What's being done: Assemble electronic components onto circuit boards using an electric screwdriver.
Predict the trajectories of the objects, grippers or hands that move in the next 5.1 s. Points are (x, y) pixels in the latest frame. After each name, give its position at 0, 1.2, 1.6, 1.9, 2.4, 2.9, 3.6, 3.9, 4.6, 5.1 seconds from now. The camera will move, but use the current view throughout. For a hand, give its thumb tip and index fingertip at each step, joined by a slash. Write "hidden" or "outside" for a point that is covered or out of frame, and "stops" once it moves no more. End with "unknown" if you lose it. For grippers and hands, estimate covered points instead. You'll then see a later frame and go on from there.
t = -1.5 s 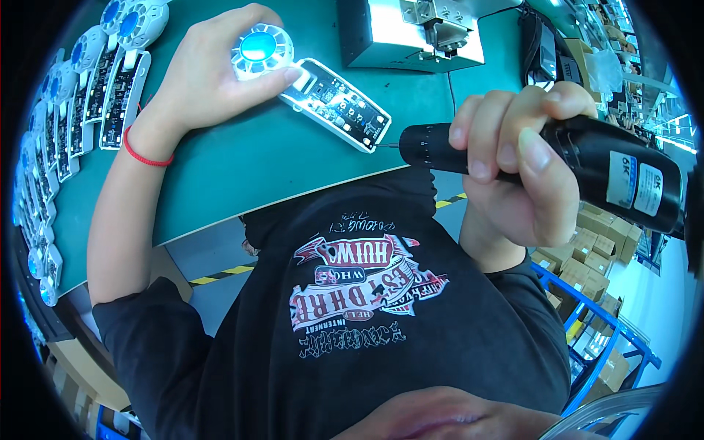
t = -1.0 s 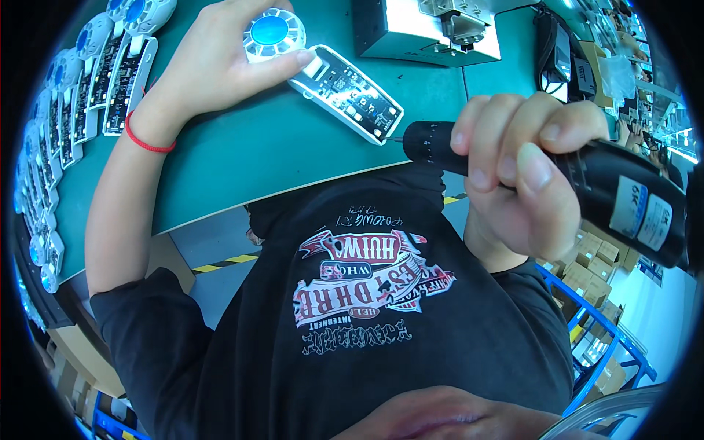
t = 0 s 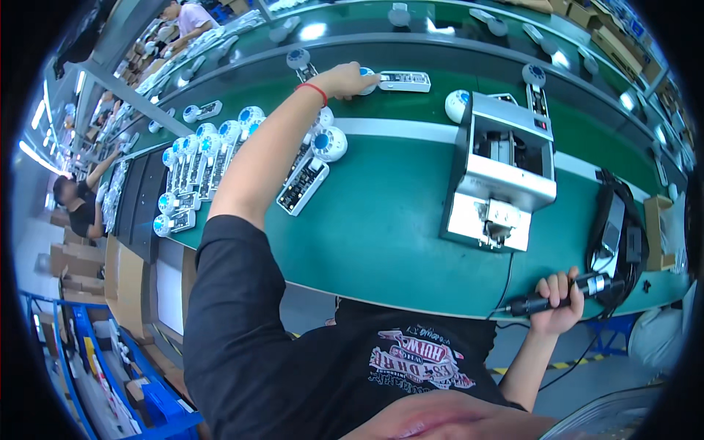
white handheld fan with exposed circuit board: (391, 80) (297, 86) (297, 86) (297, 86) (297, 86) (297, 86) (297, 86) hidden hidden hidden
white handheld fan with exposed circuit board: (305, 70) (478, 62) (345, 71) (195, 146) (211, 222) (207, 243) (211, 226) stops
white handheld fan with exposed circuit board: (536, 91) (506, 74) (377, 52) (209, 143) (220, 224) (233, 205) stops
left hand: (372, 73)/(350, 80) (488, 87)/(475, 80) (377, 70)/(359, 60) (217, 161)/(195, 151) (225, 220)/(215, 226) (203, 232)/(215, 236) (255, 200)/(247, 216) (318, 182)/(302, 166) (318, 172)/(299, 165) (521, 85)/(509, 75)

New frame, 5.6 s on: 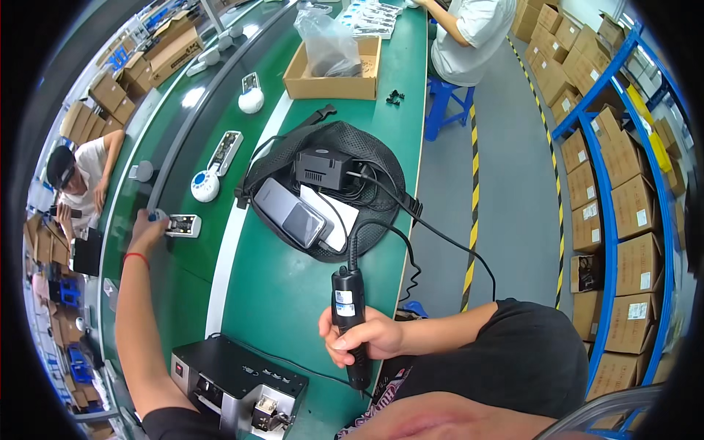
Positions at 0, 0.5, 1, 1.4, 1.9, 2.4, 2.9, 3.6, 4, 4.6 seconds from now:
black electric screwdriver: (351, 324) (343, 326) (324, 430) outside outside outside outside outside outside outside
white handheld fan with exposed circuit board: (174, 224) outside (306, 433) (300, 427) (303, 423) (304, 422) (299, 429) (298, 428) (297, 430) (293, 424)
left hand: (165, 216)/(149, 209) (118, 411)/(110, 400) (298, 436)/(274, 430) (290, 432)/(266, 429) (289, 433)/(268, 433) (289, 432)/(268, 434) (286, 433)/(266, 432) (284, 433)/(263, 432) (285, 434)/(264, 434) (280, 431)/(259, 430)
right hand: (344, 343)/(327, 330) (335, 330)/(315, 321) (325, 428)/(295, 432) outside outside outside outside outside outside outside

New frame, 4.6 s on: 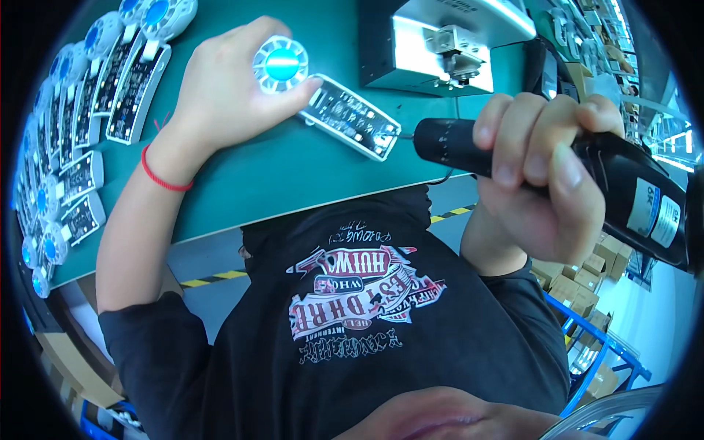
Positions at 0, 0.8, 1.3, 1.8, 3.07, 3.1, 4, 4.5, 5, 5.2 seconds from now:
black electric screwdriver: (550, 170) (513, 176) (577, 131) (471, 120) (484, 126) (485, 128) (464, 100) (469, 92) (458, 83) (448, 67)
white handheld fan with exposed circuit board: (326, 99) (320, 99) (312, 103) (306, 103) outside outside hidden hidden hidden hidden
left hand: (297, 82)/(281, 48) (299, 83)/(281, 47) (289, 87)/(269, 52) (303, 84)/(288, 45) outside outside (419, 330)/(466, 313) (349, 240)/(378, 213) (186, 89)/(183, 93) (176, 74)/(179, 74)
right hand: (567, 168)/(596, 96) (500, 192)/(525, 125) (598, 129)/(623, 66) (507, 118)/outside (500, 117)/(497, 99) (498, 115)/(496, 97) (492, 93)/(490, 86) (482, 73)/(482, 67) (478, 63)/(477, 60) (463, 44)/(461, 46)

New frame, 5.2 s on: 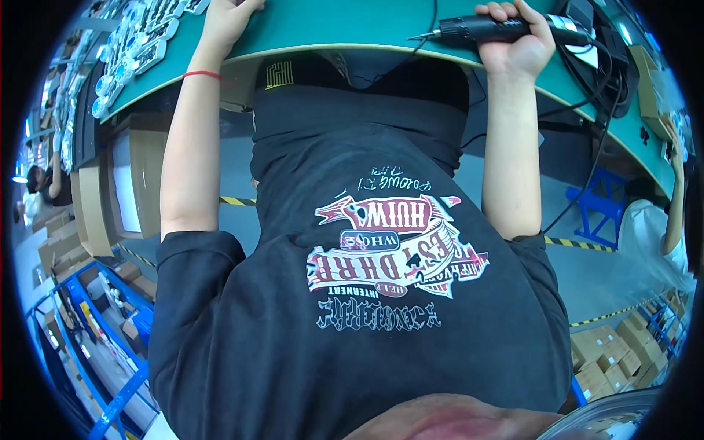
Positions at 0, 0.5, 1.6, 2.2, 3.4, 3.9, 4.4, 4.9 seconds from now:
black electric screwdriver: (508, 30) (512, 36) (583, 138) (582, 126) (577, 126) (577, 123) (571, 113) (621, 53)
white handheld fan with exposed circuit board: hidden hidden hidden hidden hidden hidden outside (364, 67)
left hand: outside outside/(278, 1) outside outside unknown
right hand: (521, 6)/(519, 7) (531, 15)/(531, 15) (606, 137)/(606, 115) (593, 125)/(594, 105) (594, 120)/(594, 100) (578, 117)/(578, 94) (596, 112)/(593, 78) unknown

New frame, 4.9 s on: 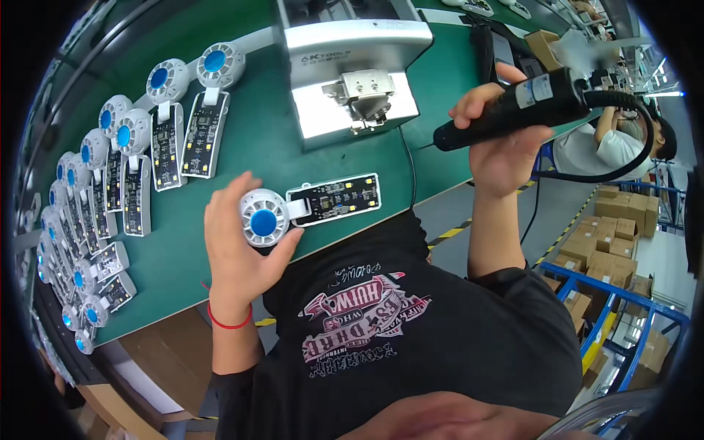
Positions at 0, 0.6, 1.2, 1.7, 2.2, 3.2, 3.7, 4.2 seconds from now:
black electric screwdriver: (508, 112) (508, 113) (485, 139) (471, 151) (460, 144) (494, 184) (476, 182) (500, 164)
right hand: (543, 121)/(493, 66) (619, 222)/(557, 19) (585, 196)/(472, 47) (581, 212)/(474, 49) (580, 216)/(462, 48) (595, 257)/(509, 71) (574, 261)/(486, 87) (595, 263)/(519, 63)

